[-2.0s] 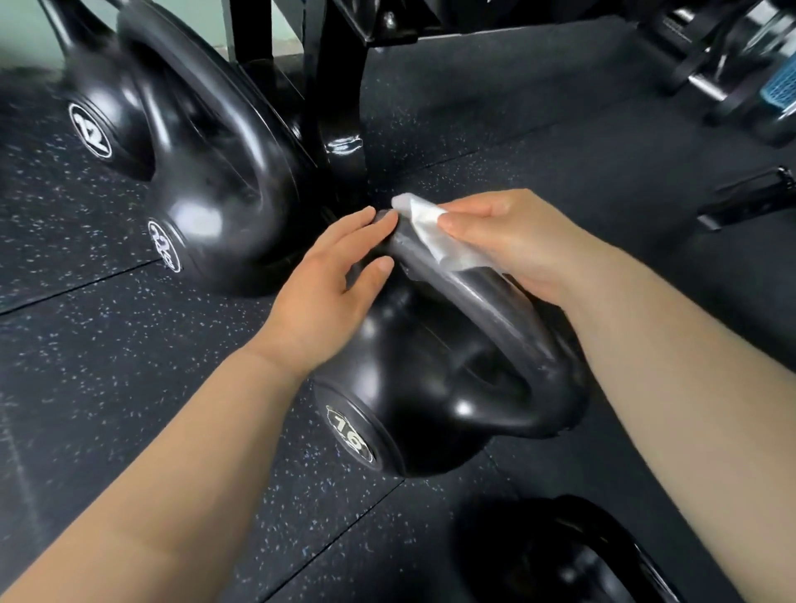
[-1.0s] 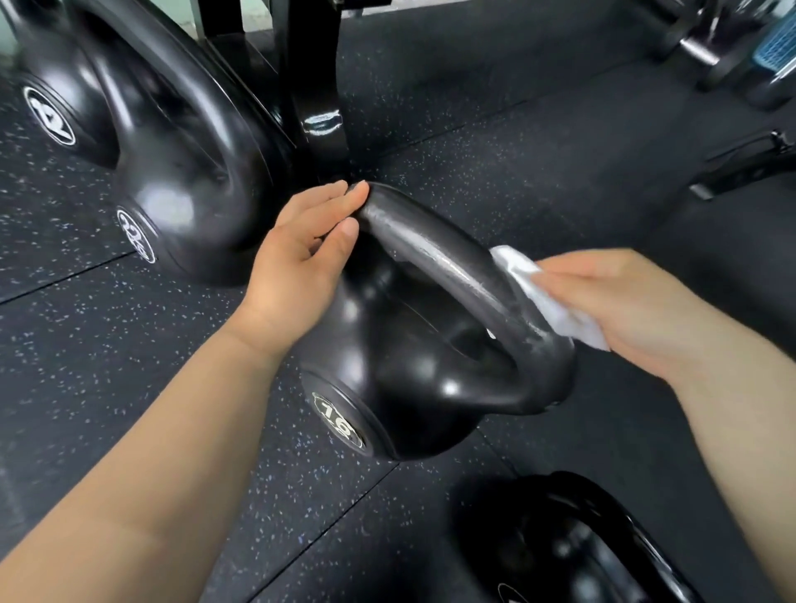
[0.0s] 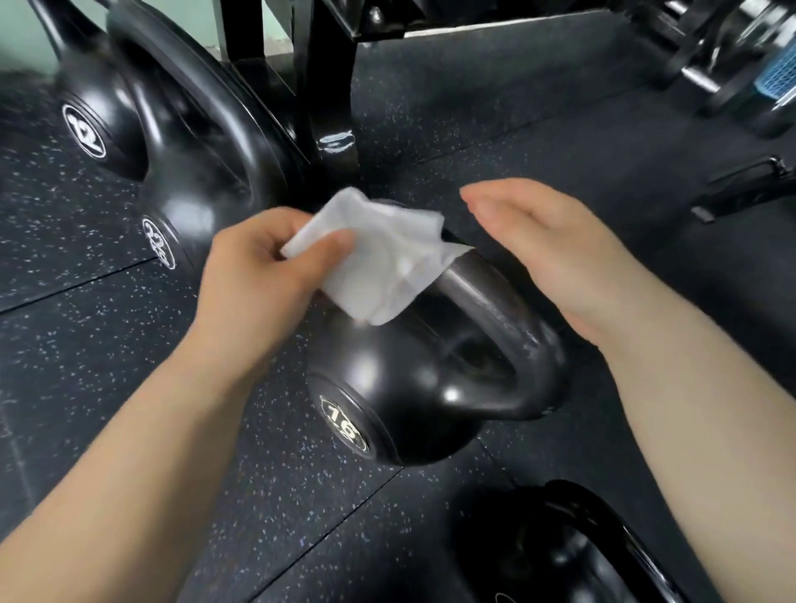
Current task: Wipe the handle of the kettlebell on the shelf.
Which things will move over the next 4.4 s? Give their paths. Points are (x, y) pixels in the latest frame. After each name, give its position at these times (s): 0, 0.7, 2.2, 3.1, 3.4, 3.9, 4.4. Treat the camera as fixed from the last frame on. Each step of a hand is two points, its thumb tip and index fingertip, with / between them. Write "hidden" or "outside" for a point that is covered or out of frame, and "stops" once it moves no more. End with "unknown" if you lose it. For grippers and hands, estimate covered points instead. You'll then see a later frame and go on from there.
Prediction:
white wet wipe: (373, 255) (368, 243) (369, 226) (392, 219) (373, 225) (398, 216) (355, 208)
left hand: (358, 231)/(341, 252) (346, 210)/(373, 232) (371, 224)/(371, 211) (390, 201)/(413, 193) (375, 216)/(388, 202) (407, 201)/(414, 206) (366, 204)/(378, 219)
right hand: (466, 196)/(448, 187) (482, 249)/(465, 251) (514, 228)/(477, 245) (408, 258)/(413, 198) (404, 262)/(409, 199) (401, 269)/(404, 214) (404, 267)/(409, 207)

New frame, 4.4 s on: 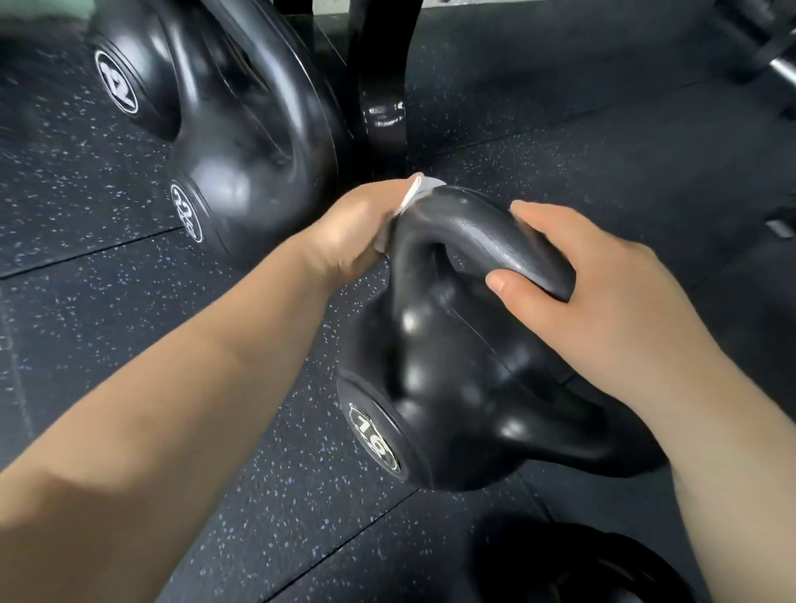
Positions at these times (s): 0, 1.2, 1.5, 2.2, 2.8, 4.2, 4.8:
white wet wipe: (417, 193) (430, 219) (427, 188) (570, 318) (689, 487) (677, 408) (505, 422)
left hand: (429, 189)/(444, 208) (432, 225)/(430, 188) (433, 177)/(451, 196) (568, 231)/(554, 200) (619, 366)/(610, 285) (616, 368)/(615, 289) (471, 366)/(468, 405)
right hand: (485, 276)/(495, 198) (485, 273)/(490, 198) (486, 273)/(496, 206) (605, 288)/(643, 301) (707, 444)/(706, 422) (657, 415)/(651, 405) (683, 389)/(673, 335)

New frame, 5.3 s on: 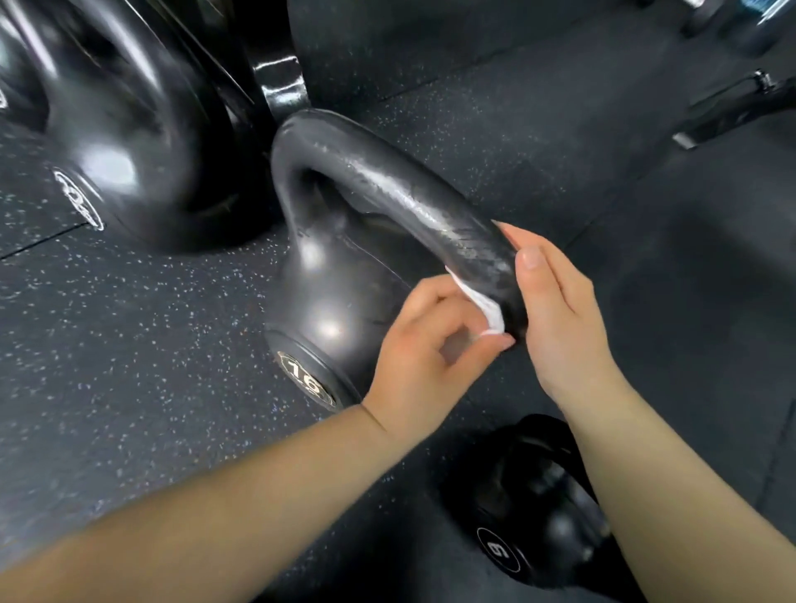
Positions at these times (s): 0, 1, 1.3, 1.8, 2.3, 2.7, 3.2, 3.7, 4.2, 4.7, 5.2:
white wet wipe: (481, 305) (424, 342) (339, 310) hidden hidden hidden outside outside outside outside outside
left hand: (501, 330)/(491, 334) (431, 368)/(425, 368) (291, 264)/(302, 272) unknown
right hand: (512, 246)/(479, 225) (519, 237)/(475, 230) (503, 158)/(491, 106) unknown

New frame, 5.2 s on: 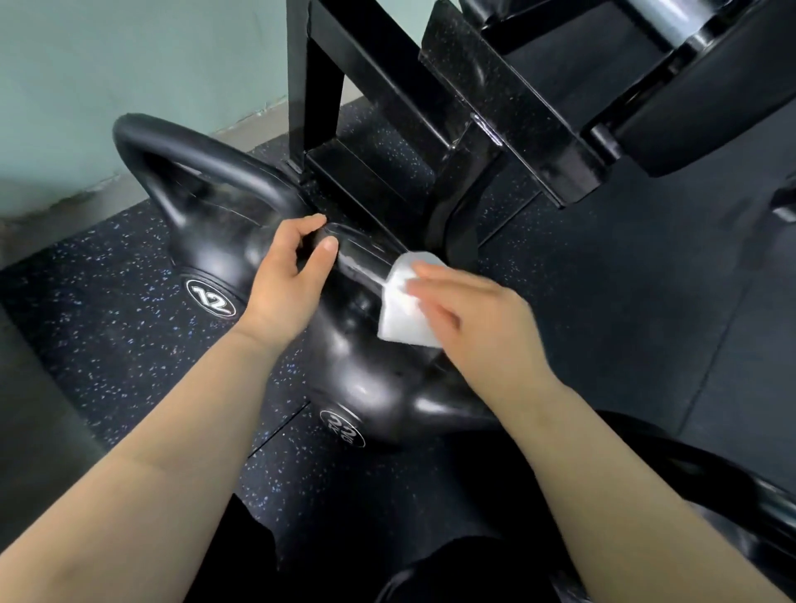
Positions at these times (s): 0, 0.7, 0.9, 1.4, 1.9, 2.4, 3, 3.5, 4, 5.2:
white wet wipe: (408, 301) (442, 294) (384, 252) (450, 296) (509, 343) (398, 256) (337, 257) (356, 269) (361, 272) (402, 326)
left hand: (330, 237)/(330, 215) (329, 244)/(321, 211) (329, 244)/(317, 212) (328, 242)/(320, 209) (328, 243)/(320, 209) (377, 261)/(354, 177) (346, 256)/(354, 249) (377, 282)/(372, 280) (381, 274)/(382, 285) (387, 283)/(421, 279)
right hand: (422, 301)/(404, 289) (436, 286)/(409, 274) (381, 245)/(361, 230) (440, 283)/(422, 286) (502, 334)/(485, 333) (395, 233)/(371, 226) (458, 279)/(435, 275) (457, 284)/(438, 289) (453, 283)/(435, 289) (459, 286)/(449, 303)

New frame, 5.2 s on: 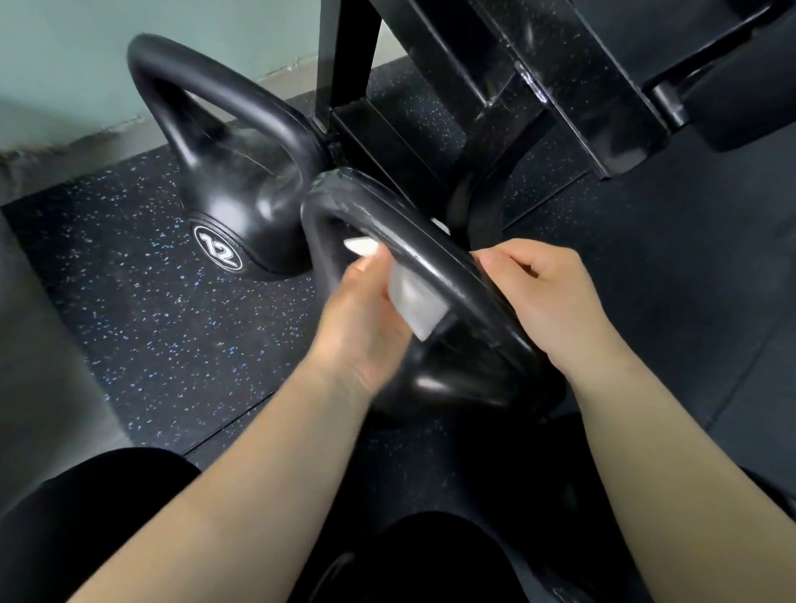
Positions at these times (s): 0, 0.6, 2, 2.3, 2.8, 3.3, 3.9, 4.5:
white wet wipe: (410, 288) (437, 318) (375, 159) (320, 168) (305, 225) (319, 162) (325, 145) (342, 169)
left hand: (399, 238)/(438, 240) (416, 284)/(440, 280) (365, 187)/(395, 170) (306, 172)/(327, 170) (307, 207)/(330, 222) (330, 188)/(331, 143) (324, 154)/(348, 135) (332, 170)/(343, 184)
right hand: (479, 250)/(466, 270) (480, 251)/(476, 275) (381, 211)/(398, 207) (381, 209)/(403, 201) (384, 214)/(404, 194) (381, 222)/(400, 204) (381, 215)/(400, 193) (381, 209)/(407, 210)

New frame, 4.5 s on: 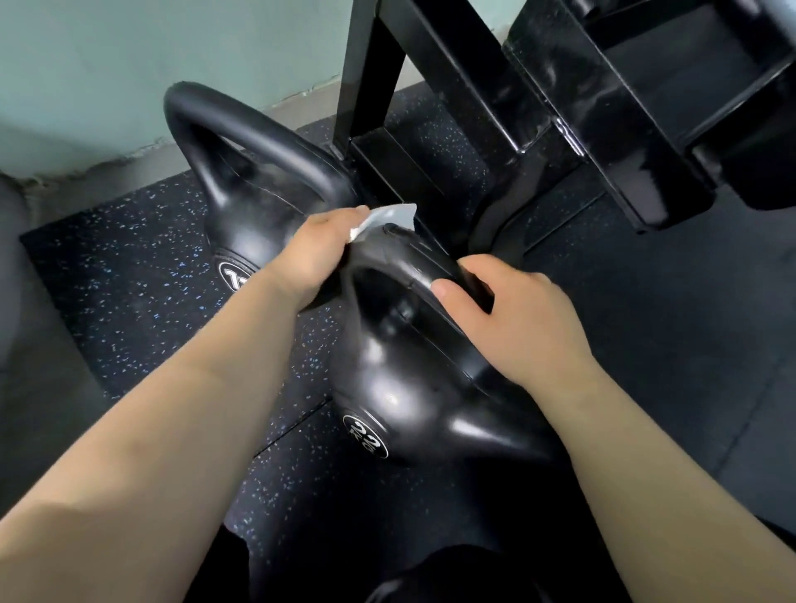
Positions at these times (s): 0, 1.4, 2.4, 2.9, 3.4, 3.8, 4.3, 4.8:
white wet wipe: (383, 220) (606, 413) (581, 450) (581, 461) (563, 397) (603, 371) (559, 387) (533, 424)
left hand: (370, 219)/(385, 237) (505, 335)/(494, 284) (514, 337)/(508, 285) (502, 345)/(497, 288) (499, 351)/(498, 287) (552, 413)/(549, 398) (518, 385)/(523, 388) (554, 464)/(544, 474)
right hand: (434, 273)/(452, 267) (589, 428)/(592, 419) (587, 465)/(592, 440) (545, 458)/(612, 429) (590, 357)/(567, 393) (610, 378)/(583, 373) (561, 359)/(542, 380) (623, 333)/(572, 327)

